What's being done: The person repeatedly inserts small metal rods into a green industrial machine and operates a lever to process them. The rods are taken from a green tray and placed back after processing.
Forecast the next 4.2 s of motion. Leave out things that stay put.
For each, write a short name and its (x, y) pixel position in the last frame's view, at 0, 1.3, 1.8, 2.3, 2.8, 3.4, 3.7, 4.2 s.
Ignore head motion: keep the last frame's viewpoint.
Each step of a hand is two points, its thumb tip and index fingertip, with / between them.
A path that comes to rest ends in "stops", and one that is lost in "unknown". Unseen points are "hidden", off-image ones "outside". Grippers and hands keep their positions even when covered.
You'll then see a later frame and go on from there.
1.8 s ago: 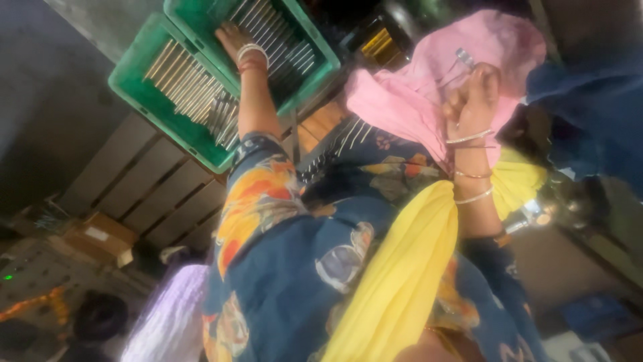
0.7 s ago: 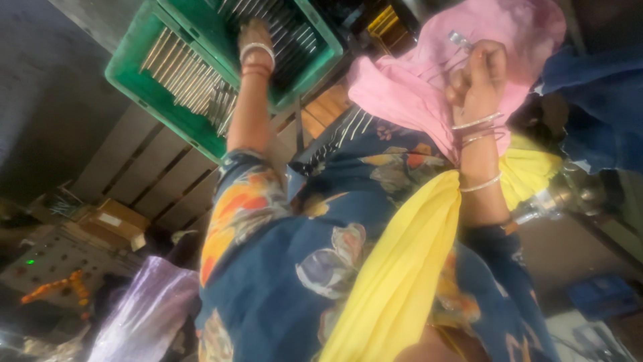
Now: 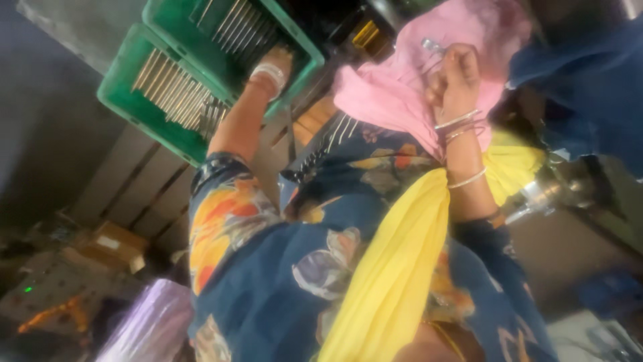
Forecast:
steel rod: hidden hidden (198, 84) (445, 90) (441, 119) (533, 125) (511, 148) (497, 108)
metal clamp collar with pin: (431, 46) (439, 36) hidden hidden hidden (545, 90) (541, 102) hidden
small hex key: (442, 51) hidden hidden hidden hidden (493, 71) (499, 77) hidden
left hand: (290, 57)/(289, 52) (221, 128)/(224, 111) (201, 63)/(209, 61) (381, 32)/(389, 37) (413, 116)/(436, 104) (492, 96)/(529, 54) (503, 94)/(526, 70) (470, 143)/(468, 133)
right hand: (451, 52)/(453, 58) (483, 50)/(457, 42) (404, 56)/(410, 37) (446, 26)/(438, 30) (480, 59)/(475, 63) (490, 82)/(487, 78) (519, 82)/(512, 77) (457, 121)/(436, 133)

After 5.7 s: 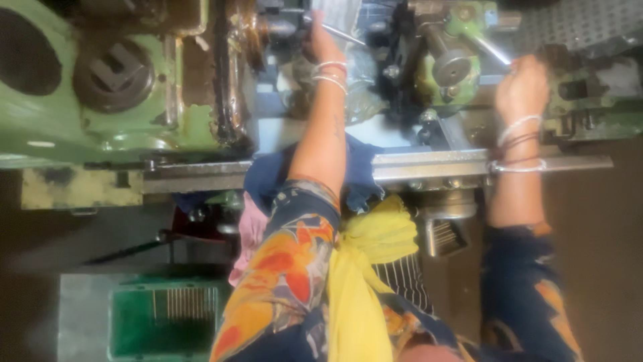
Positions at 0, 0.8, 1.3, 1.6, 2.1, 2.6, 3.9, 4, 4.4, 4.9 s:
steel lever with black knob: (492, 50) (495, 51) (515, 35) stops
steel rod: hidden (331, 48) (272, 96) (229, 130) (140, 200) (207, 252) (230, 290) hidden hidden hidden
metal clamp collar with pin: hidden hidden hidden hidden (139, 196) (212, 247) (252, 214) (252, 212) (265, 197) (253, 212)
small hex key: hidden hidden hidden hidden hidden (224, 244) (260, 213) (261, 211) (273, 197) (289, 196)
left hand: (312, 2)/(317, 14) (298, 6)/(310, 9) (350, 36)/(340, 38) (366, 48)/(353, 31) (160, 189)/(147, 185) (220, 243)/(202, 238) (231, 291)/(224, 277) (208, 304)/(205, 300) outside (149, 323)/(165, 321)
right hand: (518, 68)/(517, 63) (517, 73)/(518, 61) outside (480, 163)/(485, 156) (375, 213)/(371, 206) (240, 272)/(225, 244) (264, 216)/(261, 213) (264, 215)/(264, 214) (278, 202)/(277, 197) (270, 208)/(267, 216)

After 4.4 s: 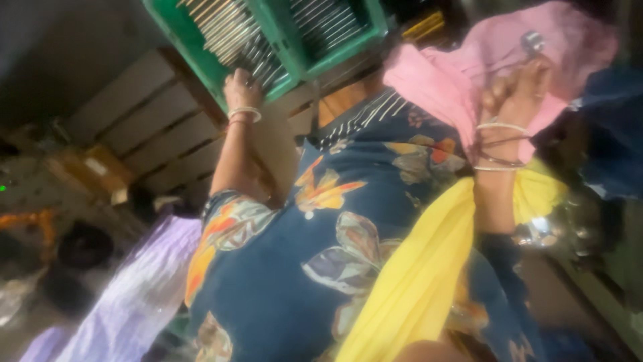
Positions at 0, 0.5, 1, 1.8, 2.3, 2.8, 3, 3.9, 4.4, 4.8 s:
steel rod: hidden outside (550, 113) (557, 117) (540, 66) (539, 31) (558, 60) outside outside outside
metal clamp collar with pin: (532, 41) (507, 35) (569, 91) (552, 79) (540, 70) (542, 33) (561, 61) outside outside outside
small hex key: (537, 53) (543, 75) (550, 97) (535, 136) (527, 157) (548, 176) (544, 178) hidden hidden hidden
left hand: (258, 78)/(251, 75) outside (555, 124)/(576, 130) (538, 179)/(540, 169) (576, 89)/(554, 81) (594, 44)/(555, 43) (613, 73)/(576, 70) outside outside outside
right hand: (533, 66)/(534, 58) (523, 59)/(506, 58) (554, 102)/(548, 101) (503, 135)/(487, 159) (537, 161)/(523, 168) (544, 170)/(540, 166) (537, 178)/(537, 172) outside outside outside

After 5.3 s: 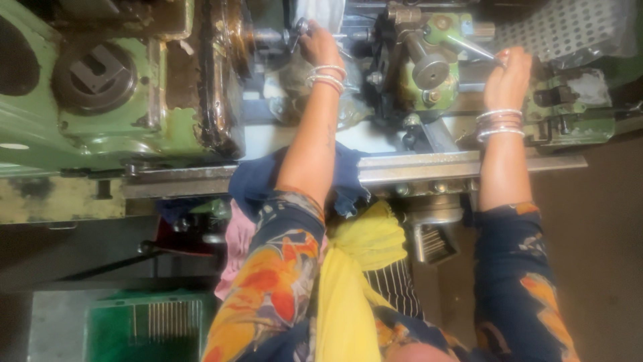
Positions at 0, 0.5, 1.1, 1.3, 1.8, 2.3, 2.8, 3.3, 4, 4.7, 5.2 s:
steel lever with black knob: (478, 49) (475, 48) (475, 48) (475, 49) (473, 50) (477, 46) (471, 60) (479, 51) stops
steel rod: (323, 35) (325, 35) (324, 37) (322, 38) (323, 46) (323, 54) (319, 55) (239, 112) (93, 215) (189, 272) (173, 280)
steel rod: (304, 28) (304, 27) (306, 26) (307, 27) (307, 35) (318, 39) (320, 40) (316, 36) (316, 36) hidden hidden
metal clamp collar with pin: (287, 36) hidden hidden hidden hidden hidden hidden hidden (108, 196) (202, 254) (199, 259)
metal clamp collar with pin: (302, 26) (302, 25) (304, 24) (305, 25) (297, 34) (288, 37) (287, 39) (285, 36) (285, 36) hidden hidden
small hex key: hidden hidden hidden hidden hidden hidden hidden hidden hidden (217, 247) (242, 224)
left hand: (304, 12)/(310, 23) (305, 11)/(308, 23) (310, 10)/(318, 20) (311, 10)/(317, 21) (300, 15)/(307, 28) (288, 17)/(300, 22) (282, 15)/(295, 17) (342, 43)/(334, 44) (96, 209)/(84, 202) (205, 258)/(187, 249) (217, 262)/(209, 259)
right hand: (505, 66)/(502, 54) (505, 65)/(503, 53) (506, 69)/(503, 58) (506, 64)/(504, 54) (498, 68)/(496, 61) (507, 57)/(503, 50) (490, 83)/(491, 74) (607, 169)/(626, 153) (381, 218)/(378, 207) (227, 243)/(216, 253) (241, 243)/(238, 249)

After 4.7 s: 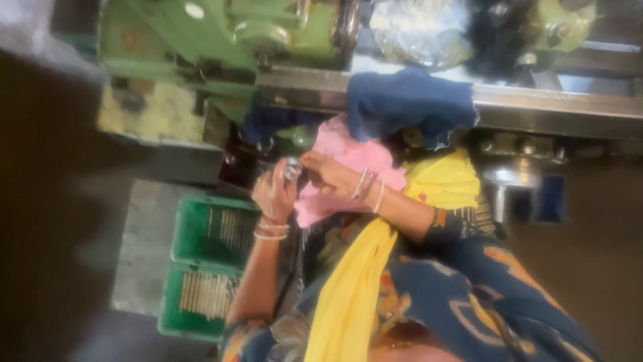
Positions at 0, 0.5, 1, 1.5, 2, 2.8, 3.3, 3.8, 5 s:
steel rod: (288, 173) (282, 174) (270, 239) hidden hidden hidden hidden hidden hidden
steel rod: hidden hidden hidden hidden hidden (206, 186) (157, 232) hidden (233, 148)
metal clamp collar with pin: (292, 167) (296, 167) (334, 140) (326, 141) (326, 160) (354, 141) (375, 128) (367, 153) (348, 153)
small hex key: (302, 166) (324, 152) (342, 141) (335, 142) hidden hidden (382, 134) (374, 157) (355, 156)
left hand: (295, 170)/(283, 157) (307, 174)/(300, 170) (278, 230)/(273, 216) (243, 309)/(227, 314) (224, 306)/(228, 303) (215, 210)/(219, 202) (166, 228)/(170, 223) (251, 164)/(250, 161) (214, 138)/(227, 128)
right hand: (311, 164)/(301, 171) (324, 167)/(320, 172) (347, 141)/(347, 138) (347, 141)/(350, 141) (331, 157)/(333, 163) (317, 146)/(315, 153) (383, 137)/(375, 145) (375, 157)/(376, 162) (359, 158)/(363, 163)

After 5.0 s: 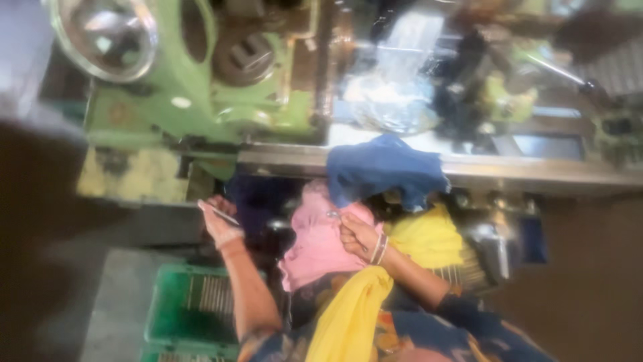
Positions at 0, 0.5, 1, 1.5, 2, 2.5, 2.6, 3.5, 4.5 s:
steel rod: (220, 213) (241, 164) (349, 210) (356, 257) (367, 251) (328, 261) (328, 252) (304, 254) (302, 247)
metal clamp collar with pin: (333, 214) (352, 202) (365, 202) (364, 228) (377, 236) (354, 241) (349, 242) (305, 252) (303, 245)
small hex key: (340, 216) (357, 209) (371, 211) (374, 231) hidden hidden hidden (399, 240) (402, 238)
left hand: (201, 204)/(214, 194) (242, 159)/(249, 160) (355, 210)/(355, 189) (366, 237)/(364, 221) (383, 241)/(377, 230) (380, 277)/(366, 278) (381, 272)/(365, 274) (318, 231)/(299, 251) (316, 222)/(296, 244)
right hand: (343, 218)/(348, 223) (361, 210)/(358, 216) (372, 213)/(372, 218) (384, 230)/(379, 231) (387, 228)/(382, 237) (364, 291)/(371, 300) (369, 271)/(381, 290) (395, 242)/(392, 246) (396, 241)/(394, 245)

